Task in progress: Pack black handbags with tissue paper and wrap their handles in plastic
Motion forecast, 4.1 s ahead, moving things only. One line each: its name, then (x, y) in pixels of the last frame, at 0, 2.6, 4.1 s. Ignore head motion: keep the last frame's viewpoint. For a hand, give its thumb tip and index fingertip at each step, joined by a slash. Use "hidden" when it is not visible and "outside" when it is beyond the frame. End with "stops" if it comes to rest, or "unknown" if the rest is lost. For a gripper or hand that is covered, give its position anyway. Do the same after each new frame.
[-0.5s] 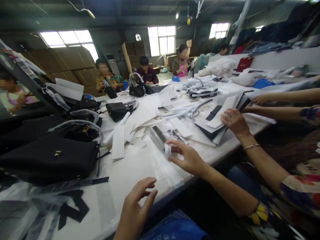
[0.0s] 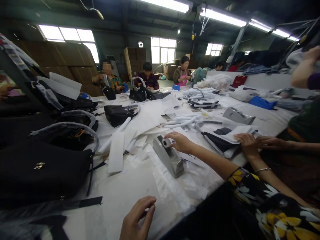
small roll of clear tape: (166, 143) (168, 148) (169, 151)
left hand: (153, 208)/(156, 202) (153, 202)/(154, 196) (165, 152)/(166, 148)
right hand: (170, 146)/(164, 140) (175, 154)/(172, 155) (188, 168)/(184, 171)

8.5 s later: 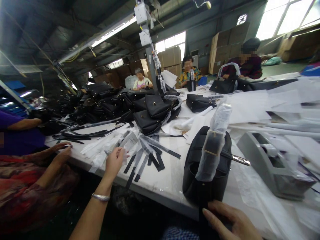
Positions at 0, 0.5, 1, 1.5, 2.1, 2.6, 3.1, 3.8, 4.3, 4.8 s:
black handbag with wrapped handle: hidden (208, 169) (210, 173) (208, 172) (207, 176) (207, 173) (208, 171) (208, 169) (208, 165) (208, 165)
translucent plastic sleeve: (125, 143) (195, 217) (197, 232) (183, 233) outside outside outside (198, 221) (196, 208) (197, 209)
left hand: (127, 148)/(127, 151) (182, 234)/(189, 229) outside/(195, 231) outside/(180, 236) outside outside/(186, 237) (194, 237)/(193, 225) (196, 205)/(195, 198) (193, 190)/(189, 180) (191, 192)/(186, 179)

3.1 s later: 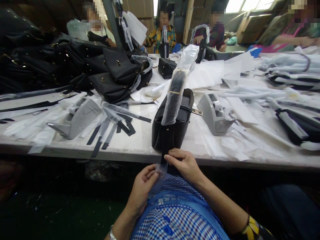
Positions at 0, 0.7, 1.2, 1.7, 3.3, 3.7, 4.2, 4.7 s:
black handbag with wrapped handle: (173, 121) (172, 120) (171, 115) (172, 115) (173, 117) (170, 124) hidden hidden
translucent plastic sleeve: (159, 176) (163, 161) (162, 153) (162, 153) (162, 149) (159, 145) hidden hidden
left hand: (159, 172)/(160, 166) (162, 151)/(162, 147) (159, 140)/(157, 135) (158, 141)/(154, 134) (164, 151)/(162, 147) (160, 150)/(155, 147) unknown
right hand: (165, 156)/(167, 166) (175, 154)/(172, 147) (165, 140)/(163, 142) (164, 137)/(164, 142) (163, 137)/(164, 149) (227, 108)/(225, 109) (245, 106)/(232, 113) (226, 131)/(222, 135)

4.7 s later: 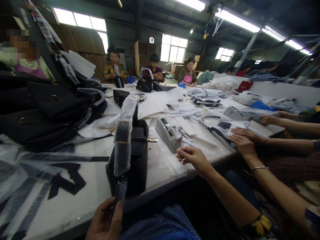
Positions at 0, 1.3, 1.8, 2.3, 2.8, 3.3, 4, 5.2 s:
black handbag with wrapped handle: hidden (128, 159) (126, 159) (127, 159) (120, 168) (122, 160) (119, 151) hidden
translucent plastic sleeve: hidden (125, 196) (126, 197) (127, 193) (133, 204) hidden hidden hidden
right hand: (177, 152)/(177, 154) (126, 194)/(121, 196) (120, 214)/(112, 204) (115, 207)/(112, 204) (117, 90)/(108, 103) (94, 63)/(109, 78) (119, 176)/(122, 180) unknown

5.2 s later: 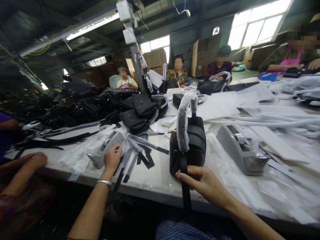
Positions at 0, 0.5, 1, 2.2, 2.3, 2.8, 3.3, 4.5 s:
translucent plastic sleeve: (122, 148) (153, 179) (163, 178) (165, 214) (163, 218) (176, 196) (178, 179) (178, 169)
left hand: (123, 146)/(121, 147) (150, 168)/(148, 171) (152, 170)/(161, 164) (167, 209)/(167, 206) (167, 208)/(168, 204) (175, 181)/(176, 179) (174, 163)/(175, 162) (176, 182)/(180, 174)

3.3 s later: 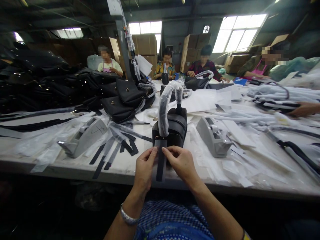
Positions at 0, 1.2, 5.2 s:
translucent plastic sleeve: (160, 162) (161, 153) (162, 159)
left hand: (157, 148)/(159, 147) (158, 164)/(162, 158) (164, 164)/(161, 165)
right hand: (162, 149)/(163, 153) (162, 147)/(166, 161) (161, 159)/(158, 158)

